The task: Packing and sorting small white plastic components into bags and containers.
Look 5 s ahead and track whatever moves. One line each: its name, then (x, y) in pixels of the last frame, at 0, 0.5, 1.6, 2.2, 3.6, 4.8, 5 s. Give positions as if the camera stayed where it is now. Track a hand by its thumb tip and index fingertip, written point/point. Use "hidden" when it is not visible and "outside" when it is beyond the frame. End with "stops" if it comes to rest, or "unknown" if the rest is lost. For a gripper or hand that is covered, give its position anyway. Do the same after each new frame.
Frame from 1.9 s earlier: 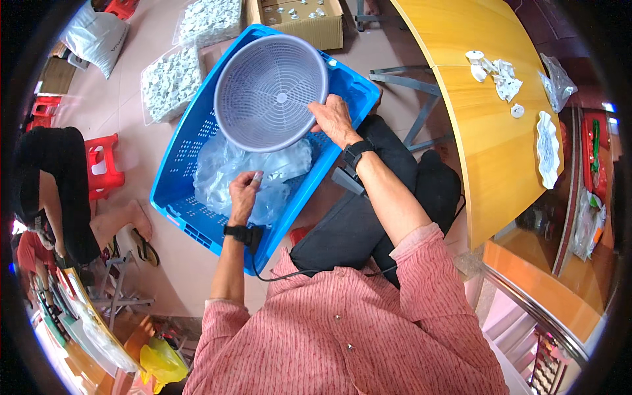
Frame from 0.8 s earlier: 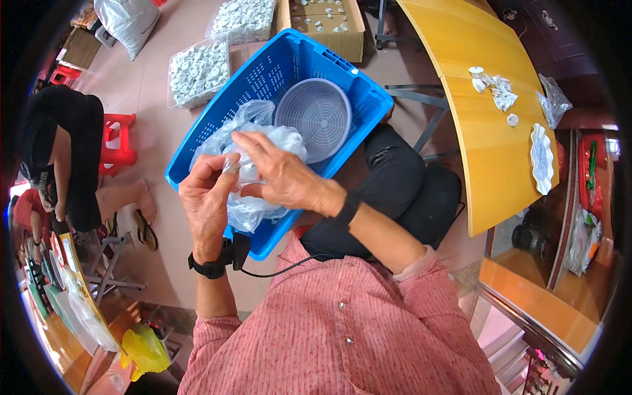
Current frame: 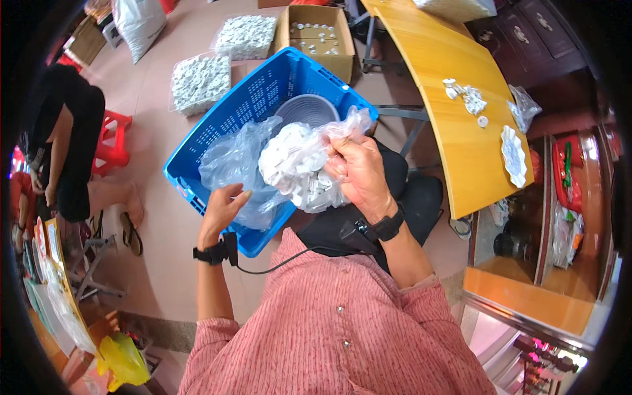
clear bag filled with white parts: (304, 166) (383, 224) (470, 348) (432, 354) (429, 343) (434, 340) (431, 339)
left hand: (248, 192)/(248, 186) (461, 371)/(470, 368) (400, 190)/(409, 193) (369, 186)/(376, 185) stops
right hand: (333, 134)/(326, 139) (420, 197)/(409, 198) (492, 367)/(490, 366) (447, 363)/(441, 368) (438, 357)/(435, 360) (455, 346)/(447, 346) (452, 334)/(444, 339)

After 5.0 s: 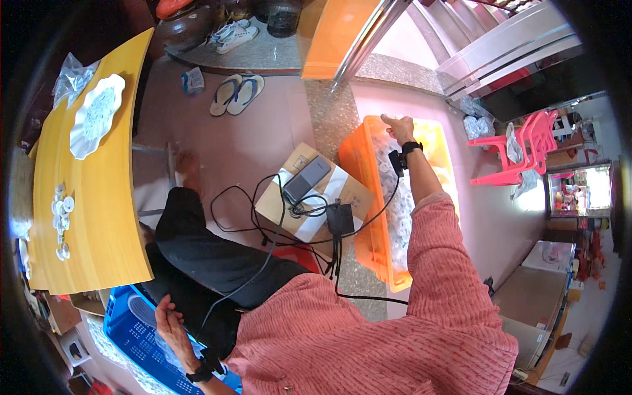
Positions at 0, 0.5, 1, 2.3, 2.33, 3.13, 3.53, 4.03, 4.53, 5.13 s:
clear bag filled with white parts: (387, 146) (393, 148) (397, 141) (389, 151) (390, 151) (401, 149) (399, 146) (398, 149) stops
left hand: (171, 311)/(167, 297) (168, 302)/(169, 290) (168, 302)/(168, 289) (170, 303)/(167, 289) (170, 303)/(167, 289) (169, 301)/(167, 288) (168, 301)/(166, 288) (166, 300)/(164, 288) (166, 294)/(165, 283) (171, 306)/(168, 294)
right hand: (386, 116)/(392, 127) (425, 128)/(426, 126) (442, 118)/(444, 117) (402, 140)/(405, 132) (401, 140)/(404, 131) (375, 165)/(380, 157) (386, 151)/(392, 140) (361, 149)/(363, 149) (346, 180)/(354, 186) (319, 212)/(321, 207)

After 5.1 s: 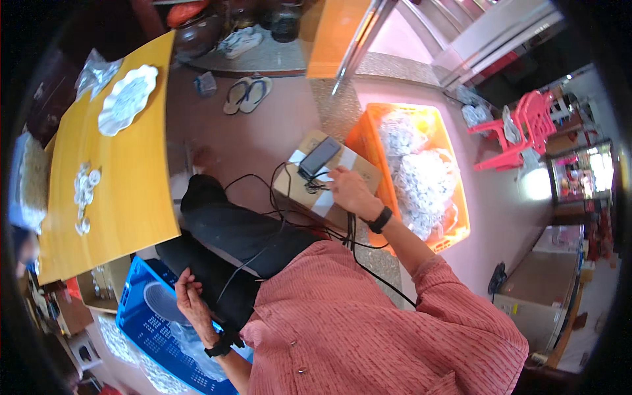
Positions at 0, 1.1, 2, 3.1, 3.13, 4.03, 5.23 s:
blue plastic crate: (170, 333) (181, 346) (185, 337) (172, 339) (171, 343) (181, 345) (129, 350)
left hand: (189, 283)/(187, 271) (202, 304)/(202, 302) (205, 297)/(216, 293) (185, 296)/(189, 288) (189, 298)/(189, 289) (232, 312)/(216, 300) (152, 310)/(145, 302)
right hand: (332, 185)/(333, 181) (290, 176)/(287, 172) (288, 197)/(285, 191) (258, 186)/(253, 178) (252, 188)/(248, 180) (198, 202)/(194, 198) (155, 121)/(143, 114)

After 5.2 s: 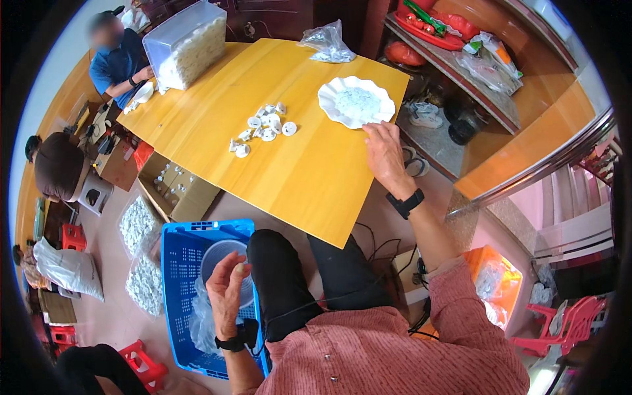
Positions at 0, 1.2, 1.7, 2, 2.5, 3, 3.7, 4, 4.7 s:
white scalloped dish of tiny pieces: (357, 102) (353, 116) stops
pile of white plastic discs: (264, 125) (264, 125) (264, 125) (264, 125) (267, 121) (275, 122) (301, 138) (327, 167) (317, 173)
white plastic disc: hidden hidden hidden hidden hidden hidden (249, 150) (249, 150) (289, 172)
left hand: (240, 266)/(236, 253) (279, 251)/(284, 242) (273, 242)/(278, 235) (269, 225)/(275, 218) (263, 134)/(242, 116) (278, 141)/(268, 110) (308, 157)/(314, 140) (333, 186)/(338, 168) (288, 181)/(290, 163)
right hand: (371, 143)/(367, 128) (337, 151)/(340, 133) (344, 151)/(339, 144) (348, 144)/(346, 138) (341, 165)/(339, 159) (342, 159)/(341, 155) (346, 155)/(345, 153) (349, 154)/(346, 150) (351, 154)/(348, 148)

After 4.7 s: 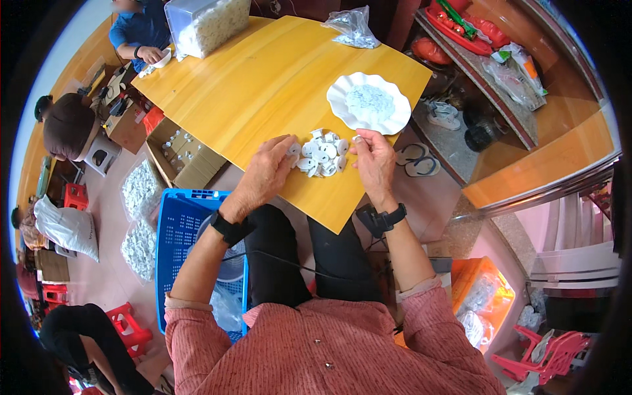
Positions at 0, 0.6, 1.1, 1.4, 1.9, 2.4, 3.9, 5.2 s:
white plastic disc: hidden (289, 175) (296, 207) (304, 202) (316, 202) (316, 204) (312, 209) (308, 207)
tiny white plastic pin: (355, 138) (352, 139) (359, 158) (357, 167) (330, 199) (326, 203) hidden hidden
left hand: (292, 158)/(295, 141) (293, 179)/(292, 164) (292, 199)/(294, 190) (302, 205)/(301, 185) (313, 212)/(307, 191) (314, 217)/(309, 193) (317, 221)/(311, 198) (307, 217)/(305, 195)
right hand: (360, 139)/(358, 133) (355, 143)/(354, 137) (364, 160)/(365, 158) (362, 170)/(363, 168) (335, 202)/(337, 198) (331, 206)/(331, 200) (324, 213)/(324, 208) (320, 214)/(321, 208)

